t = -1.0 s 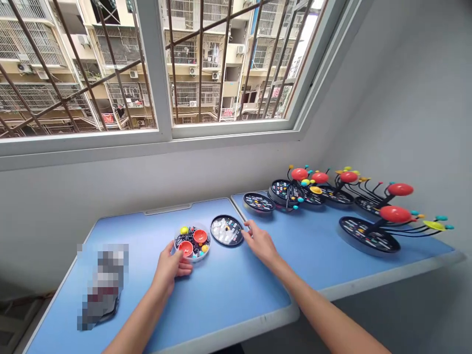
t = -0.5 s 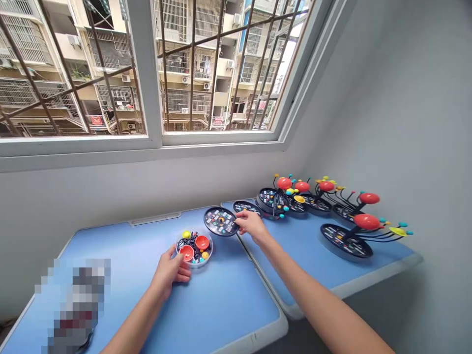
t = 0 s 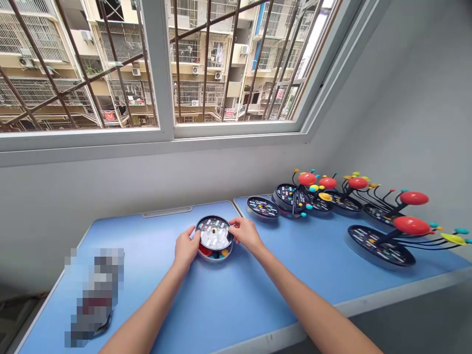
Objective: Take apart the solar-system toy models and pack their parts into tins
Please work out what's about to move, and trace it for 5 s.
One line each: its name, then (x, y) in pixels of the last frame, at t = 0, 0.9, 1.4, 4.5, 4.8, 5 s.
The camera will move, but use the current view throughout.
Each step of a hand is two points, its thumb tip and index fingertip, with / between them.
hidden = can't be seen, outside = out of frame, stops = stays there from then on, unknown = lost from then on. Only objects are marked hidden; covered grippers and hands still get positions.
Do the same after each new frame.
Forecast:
black round lid with planet labels: (214, 233) (213, 238) (223, 220) (225, 214) stops
clear round tin of toy parts: (215, 251) (213, 253) (222, 232) (226, 227) stops
round model base with black labelled lid: (290, 197) (290, 197) (290, 197) (276, 217) (207, 274) (191, 282)
red sun ball: (307, 179) (307, 179) (307, 179) (287, 191) (215, 251) (194, 263)
black arm with small teal planet: hidden hidden hidden (310, 204) (238, 261) (217, 271)
black arm with large yellow planet: hidden hidden hidden (304, 197) (231, 252) (210, 261)
black arm with yellow ringed planet: (325, 197) (325, 197) (325, 197) (329, 202) (248, 256) (224, 263)
black arm with small yellow planet: hidden hidden hidden (314, 193) (236, 245) (216, 254)
black arm with small orange planet: hidden hidden hidden (327, 239) (258, 304) (237, 311)
black arm with small red planet: hidden hidden hidden (339, 236) (266, 297) (244, 302)
long black arm with teal planet: hidden hidden hidden (357, 243) (281, 307) (258, 312)
longest black arm with teal planet: hidden hidden hidden (363, 263) (288, 328) (263, 331)
left hand: (198, 230)/(196, 226) (196, 240)/(197, 225) (208, 218)/(209, 209) (276, 215)/(268, 215) (202, 288)/(185, 268) (179, 302)/(168, 279)
right hand: (232, 230)/(227, 226) (231, 234)/(225, 237) (238, 216)/(229, 210) (288, 210)/(295, 217) unknown

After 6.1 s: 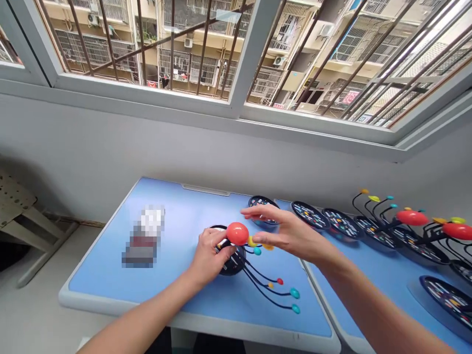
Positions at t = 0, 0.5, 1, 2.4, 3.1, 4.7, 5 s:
round model base with black labelled lid: (225, 252) (224, 251) (223, 251) (228, 238) (232, 243) (212, 314) (210, 276)
red sun ball: (237, 233) (237, 234) (236, 234) (222, 206) (231, 215) (273, 313) (242, 243)
black arm with small teal planet: (257, 251) (258, 248) (258, 246) (242, 211) (245, 215) hidden hidden
black arm with large yellow planet: (251, 241) (251, 239) (251, 238) (237, 207) (242, 209) (269, 283) (237, 225)
black arm with yellow ringed planet: (268, 246) (265, 241) (264, 237) (252, 204) (244, 198) (262, 258) (233, 215)
black arm with small orange planet: (270, 285) (272, 280) (273, 278) (265, 236) (277, 241) hidden (287, 295)
black arm with small red planet: (280, 281) (281, 275) (281, 272) (270, 228) (279, 230) (287, 286) (250, 223)
long black arm with teal planet: (294, 293) (292, 302) (292, 301) (275, 242) (292, 250) (277, 253) (244, 207)
longest black arm with teal planet: (296, 309) (290, 318) (293, 317) (289, 247) (300, 253) (257, 238) (228, 204)
short black centre post: hidden hidden hidden hidden hidden (230, 313) (219, 261)
left hand: (235, 246)/(240, 235) (233, 239)/(238, 250) (220, 279)/(211, 224) (231, 231)/(230, 227) (230, 236)/(233, 233) outside/(203, 271) (208, 319)/(193, 244)
right hand: (249, 235)/(242, 215) (237, 244)/(234, 239) (258, 245)/(258, 243) (248, 246)/(238, 242) (255, 251)/(250, 242) unknown

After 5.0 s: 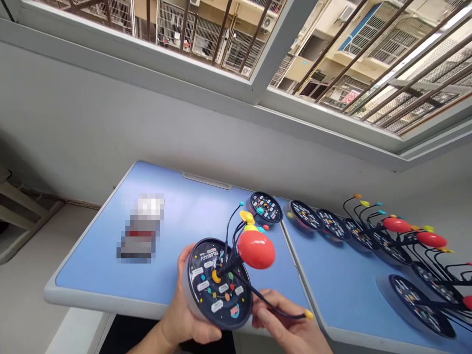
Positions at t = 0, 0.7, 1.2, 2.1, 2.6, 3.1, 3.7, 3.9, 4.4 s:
round model base with black labelled lid: (218, 282) (226, 249) stops
red sun ball: (256, 250) (251, 238) (246, 234) (250, 232) (253, 234) (252, 231) (250, 239) stops
black arm with yellow ringed planet: (247, 217) (266, 225) (269, 228) hidden hidden hidden hidden hidden hidden
black arm with small orange planet: (309, 315) (283, 275) (283, 270) (280, 276) (278, 280) (275, 282) (276, 287) stops
black arm with small red planet: (266, 228) (277, 229) (282, 235) hidden hidden hidden hidden hidden (287, 259)
long black arm with teal planet: (260, 210) (282, 221) (290, 229) hidden hidden hidden hidden hidden hidden
longest black arm with teal planet: (242, 205) (268, 214) (283, 219) hidden hidden hidden hidden hidden hidden
short black centre post: (229, 266) (232, 244) hidden hidden hidden hidden hidden hidden hidden
left hand: (219, 335)/(197, 243) (220, 275)/(213, 224) (232, 243)/(241, 233) (238, 237)/(238, 246) (237, 239)/(239, 245) (237, 239)/(237, 245) stops

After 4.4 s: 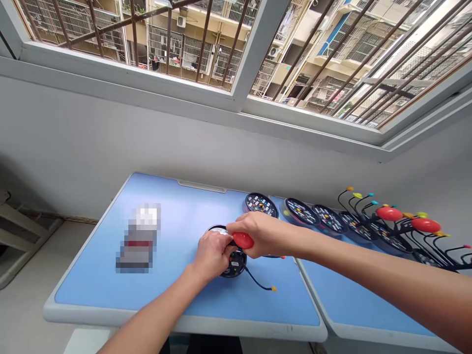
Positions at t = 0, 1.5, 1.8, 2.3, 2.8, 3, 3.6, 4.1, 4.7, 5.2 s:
red sun ball: (243, 239) (288, 229) (286, 222) (287, 226) (300, 216) (281, 209) (267, 207) stops
black arm with small teal planet: hidden (255, 249) (254, 249) (253, 249) (250, 249) (251, 249) (254, 251) (252, 253) (264, 248) (277, 241)
black arm with small orange planet: (274, 288) (271, 287) (272, 287) (272, 288) (270, 287) (271, 288) (271, 289) (265, 293) stops
left hand: (234, 243)/(235, 251) (235, 242)/(239, 247) (236, 245)/(239, 232) (224, 251)/(226, 226) (216, 260)/(215, 242) (216, 260)/(215, 242) (218, 260)/(220, 235) (221, 256)/(226, 240) (226, 246)/(233, 249) (222, 247)/(231, 251)
right hand: (251, 244)/(247, 241) (275, 234)/(278, 223) (271, 227)/(279, 213) (272, 230)/(283, 212) (280, 218)/(285, 207) (268, 210)/(270, 200) (267, 248)/(262, 248) (283, 227)/(276, 228) (233, 247)/(243, 246) (242, 229)/(257, 232)

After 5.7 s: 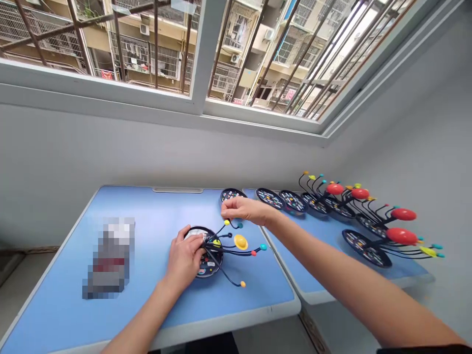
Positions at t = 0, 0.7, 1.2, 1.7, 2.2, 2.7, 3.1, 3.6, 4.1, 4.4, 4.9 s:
black arm with small teal planet: (240, 225) hidden hidden hidden (252, 232) stops
black arm with large yellow planet: (217, 243) (216, 237) (230, 225) stops
black arm with yellow ringed planet: (240, 242) (237, 243) (240, 244) (241, 246) (255, 240) (271, 234) (284, 229) (274, 234) (263, 239) (257, 242) (257, 242)
black arm with small yellow planet: (226, 222) (223, 223) (225, 224) (226, 225) hidden hidden hidden hidden hidden (248, 227) hidden
black arm with small orange planet: (243, 284) (238, 287) (239, 287) (242, 289) (241, 289) (242, 288) (240, 288) (239, 290) (241, 292) (243, 292) (286, 252)
black arm with small red planet: (254, 253) (252, 254) (254, 255) (255, 257) (255, 258) (255, 259) (255, 260) (254, 260) (256, 263) (253, 287) (293, 249)
right hand: (222, 216)/(230, 219) (225, 240)/(225, 240) (237, 227)/(236, 229) (242, 216)/(241, 216) (212, 246)/(209, 247) (212, 239)/(213, 241) (245, 216)/(248, 218) (232, 228)/(233, 227) (219, 238)/(218, 232) (203, 260)/(203, 250) (229, 225)/(230, 224)

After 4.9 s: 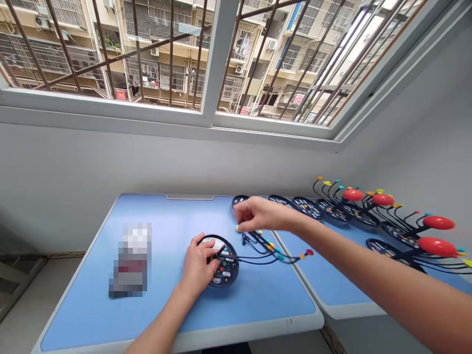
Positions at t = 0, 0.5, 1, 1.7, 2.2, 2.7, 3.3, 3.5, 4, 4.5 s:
black arm with small orange planet: (302, 257) (286, 261) (275, 264) stops
black arm with small red planet: (309, 253) hidden hidden (271, 237) stops
long black arm with teal planet: (281, 258) (279, 256) (282, 257) (283, 258) (316, 232) (294, 235) (289, 249) (287, 254) stops
longest black arm with teal planet: hidden (277, 250) (279, 251) hidden hidden hidden hidden hidden (288, 263) (288, 263)
left hand: (214, 261)/(224, 257) (215, 260)/(223, 254) (214, 263)/(222, 253) (217, 266)/(221, 257) (217, 265)/(220, 255) (218, 263)/(220, 256) (202, 259)/(202, 242) (200, 263)/(200, 249) (228, 283)/(216, 242) (226, 283)/(219, 247)
right hand: (243, 230)/(244, 229) (247, 236)/(242, 235) (233, 242)/(230, 238) (220, 258)/(217, 261) (235, 236)/(234, 236) (243, 232)/(240, 233) (241, 231)/(238, 226) (242, 234)/(239, 228) (215, 257)/(217, 262) (219, 252)/(218, 263)

